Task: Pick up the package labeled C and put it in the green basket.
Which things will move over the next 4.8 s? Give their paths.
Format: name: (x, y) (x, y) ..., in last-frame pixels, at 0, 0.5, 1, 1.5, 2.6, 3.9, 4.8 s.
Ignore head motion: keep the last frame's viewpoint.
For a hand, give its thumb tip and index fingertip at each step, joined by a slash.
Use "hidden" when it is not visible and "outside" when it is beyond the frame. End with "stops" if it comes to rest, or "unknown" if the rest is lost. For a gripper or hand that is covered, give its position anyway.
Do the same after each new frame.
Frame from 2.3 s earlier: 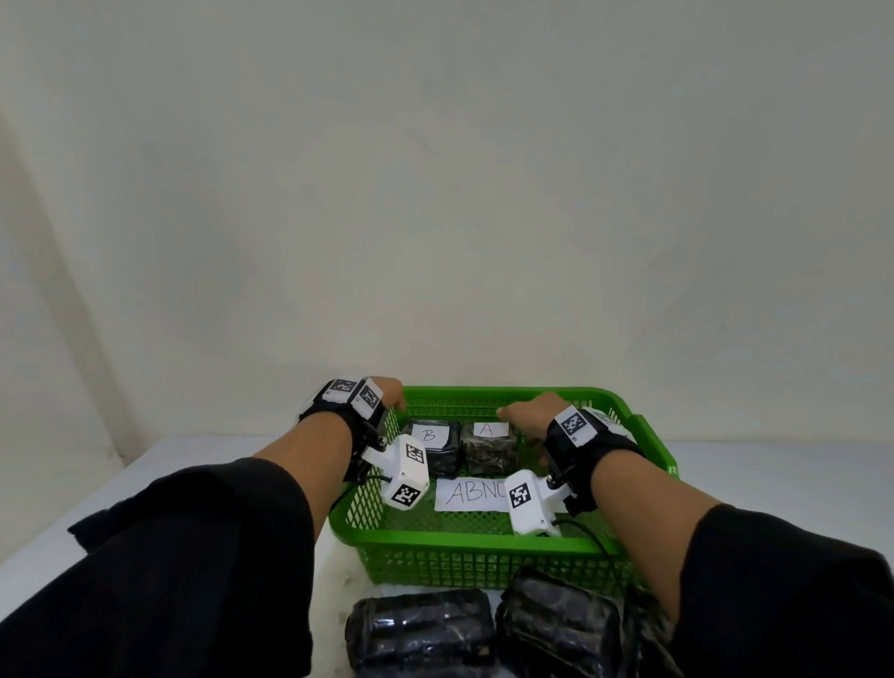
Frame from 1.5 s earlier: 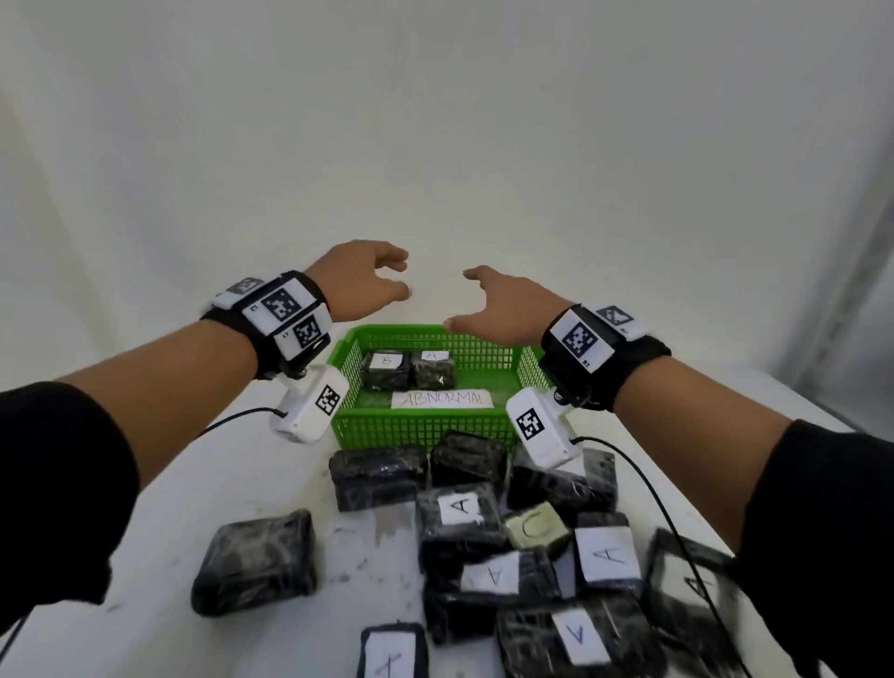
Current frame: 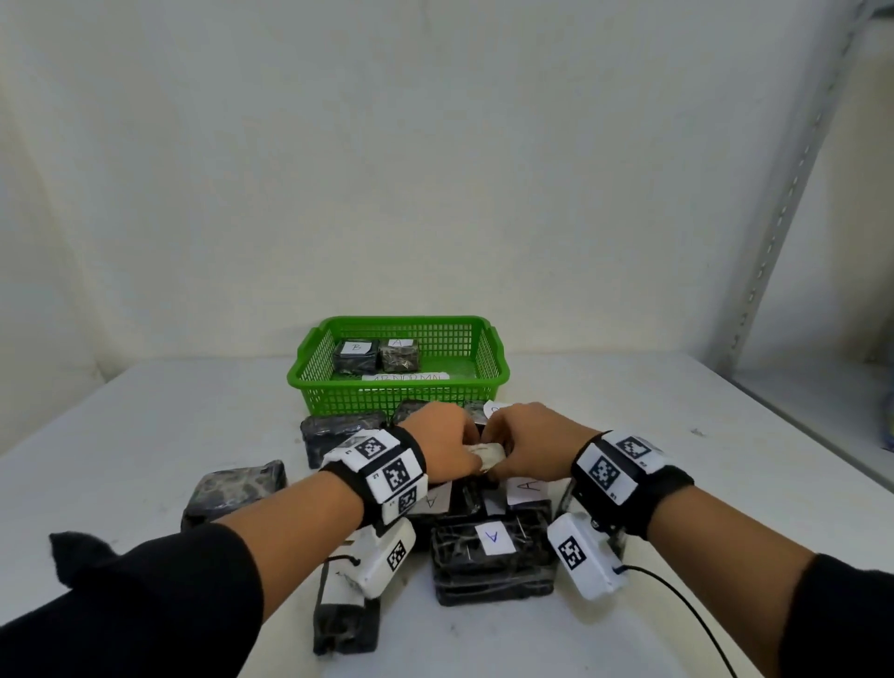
small package with cream C label: (486, 456) (479, 394) (476, 403) (474, 399) (469, 406) stops
left hand: (485, 462)/(475, 453) (459, 414)/(462, 378) (450, 411)/(456, 386) (449, 408)/(455, 382) (444, 429)/(449, 382) (445, 425)/(448, 382) (442, 427)/(445, 374)
right hand: (489, 478)/(486, 449) (491, 393)/(485, 380) (476, 413)/(472, 398) (483, 402)/(478, 395) (462, 404)/(452, 400) (466, 405)/(466, 401) (464, 385)/(457, 399)

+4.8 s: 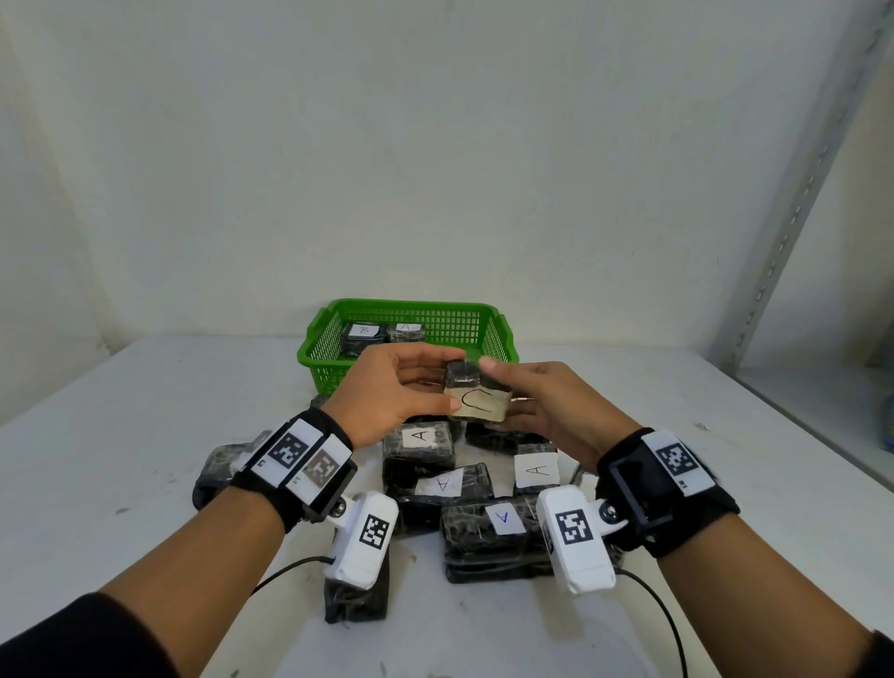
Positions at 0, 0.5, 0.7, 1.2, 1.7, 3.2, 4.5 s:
left hand: (457, 408)/(461, 356) (459, 384)/(461, 377) (458, 387)/(456, 378) (461, 392)/(460, 377) (463, 396)/(465, 373) (467, 408)/(463, 372) (467, 429)/(463, 358)
right hand: (480, 368)/(471, 381) (472, 377)/(478, 378) (474, 385)/(472, 393) (476, 388)/(478, 388) (471, 386)/(469, 392) (480, 381)/(480, 381) (488, 368)/(479, 391)

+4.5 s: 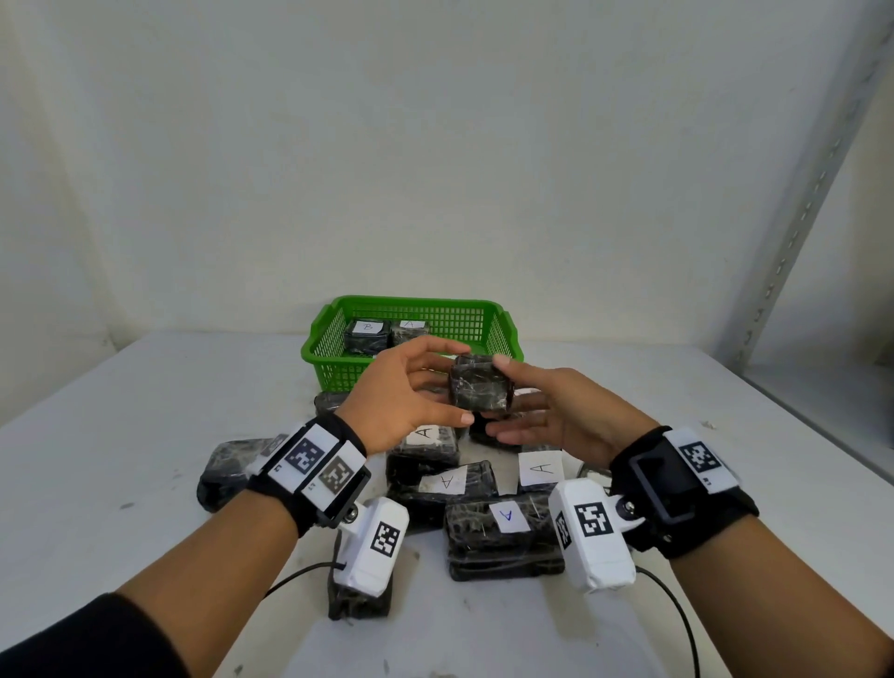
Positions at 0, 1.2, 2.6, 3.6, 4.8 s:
left hand: (471, 426)/(468, 354) (462, 415)/(452, 378) (453, 413)/(455, 384) (464, 411)/(457, 360) (467, 409)/(458, 369)
right hand: (492, 365)/(483, 388) (484, 374)/(470, 379) (483, 401)/(470, 385) (481, 369)/(465, 379) (472, 383)/(459, 382)

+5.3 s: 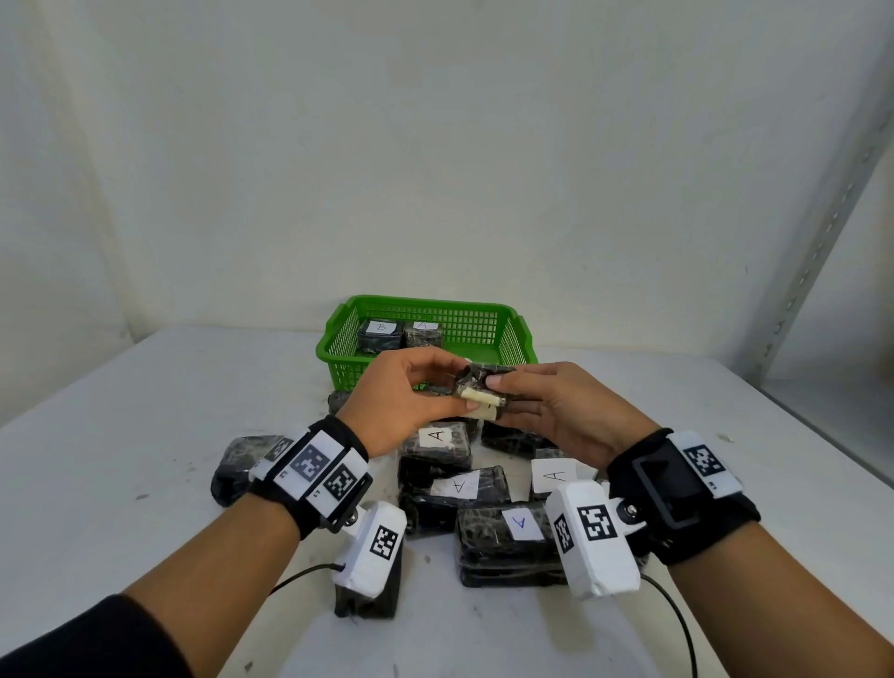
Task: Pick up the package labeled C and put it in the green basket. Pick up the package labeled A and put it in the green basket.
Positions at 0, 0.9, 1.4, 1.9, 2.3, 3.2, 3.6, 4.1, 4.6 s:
small package with cream C label: (483, 391) (472, 327) (471, 296) (462, 323) (457, 340) stops
left hand: (475, 409)/(468, 372) (466, 323)/(465, 328) (384, 260)/(378, 275) (358, 315)/(352, 314) (351, 328)/(341, 320) (368, 284)/(364, 282) (398, 232)/(390, 206) (414, 311)/(408, 266) (421, 447)/(421, 391)
right hand: (490, 383)/(480, 386) (472, 330)/(468, 334) (473, 292)/(480, 299) (468, 319)/(474, 321) (459, 333)/(467, 337) (463, 288)/(474, 295) (448, 258)/(471, 231) (449, 332)/(480, 277) (435, 473)/(457, 391)

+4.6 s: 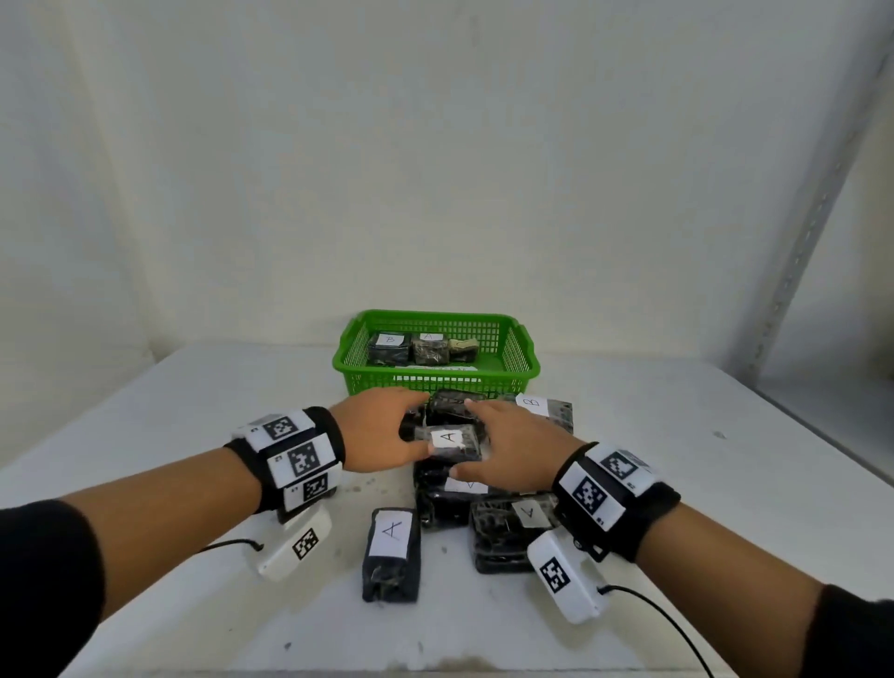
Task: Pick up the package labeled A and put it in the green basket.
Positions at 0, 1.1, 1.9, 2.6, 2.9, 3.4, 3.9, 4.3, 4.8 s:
black wrapped package labeled A: (448, 446) (449, 403) (463, 426) (466, 424) (464, 415) (463, 404) (468, 409) (469, 403) (473, 410)
left hand: (436, 446)/(433, 396) (436, 413)/(436, 378) (450, 426)/(450, 400) (448, 418)/(455, 399) (446, 410)/(452, 388) (450, 426)/(451, 371) (464, 405)/(460, 391) (464, 400)/(462, 390) (470, 406)/(460, 388)
right hand: (450, 470)/(466, 396) (452, 403)/(466, 369) (465, 434)/(470, 406) (459, 413)/(470, 394) (464, 411)/(472, 386) (468, 387)/(461, 400) (471, 397)/(469, 394) (475, 399)/(471, 398) (471, 396)/(466, 391)

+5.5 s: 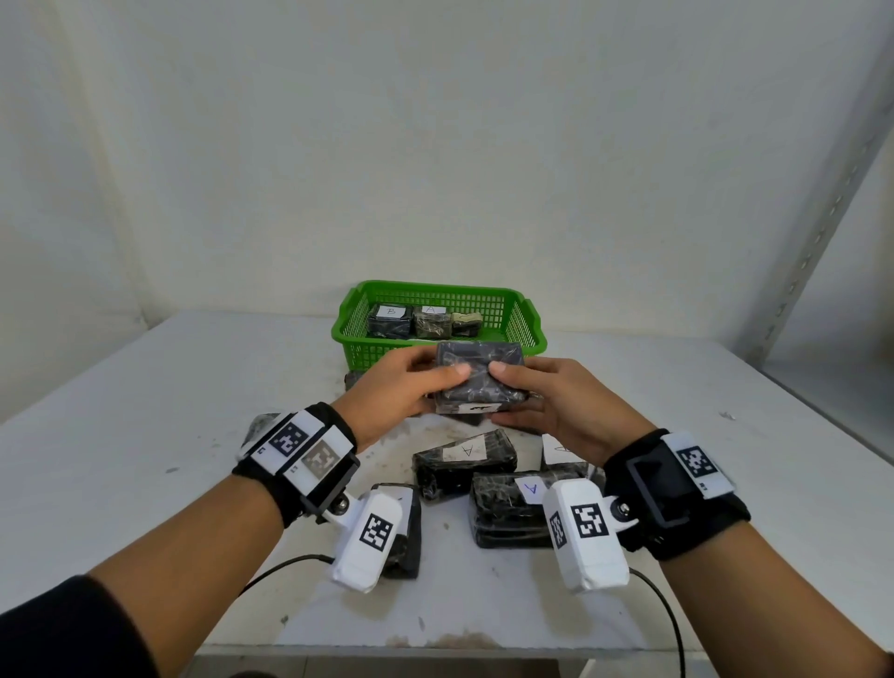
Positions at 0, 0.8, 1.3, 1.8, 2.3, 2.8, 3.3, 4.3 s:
black wrapped package labeled A: (479, 377) (484, 383) (483, 378) (487, 392) (483, 382) (486, 393) (495, 362) (479, 374)
left hand: (473, 375)/(472, 358) (470, 378)/(471, 372) (475, 403)/(467, 349) (475, 382)/(474, 377) (462, 368)/(473, 366) (468, 405)/(474, 346) (484, 389)/(472, 342) (473, 378)/(472, 362)
right hand: (493, 370)/(485, 371) (486, 384)/(485, 369) (494, 370)/(484, 367) (492, 377)/(490, 372) (492, 377)/(498, 358) (488, 360)/(490, 328) (503, 353)/(486, 355) (480, 394)/(485, 359)

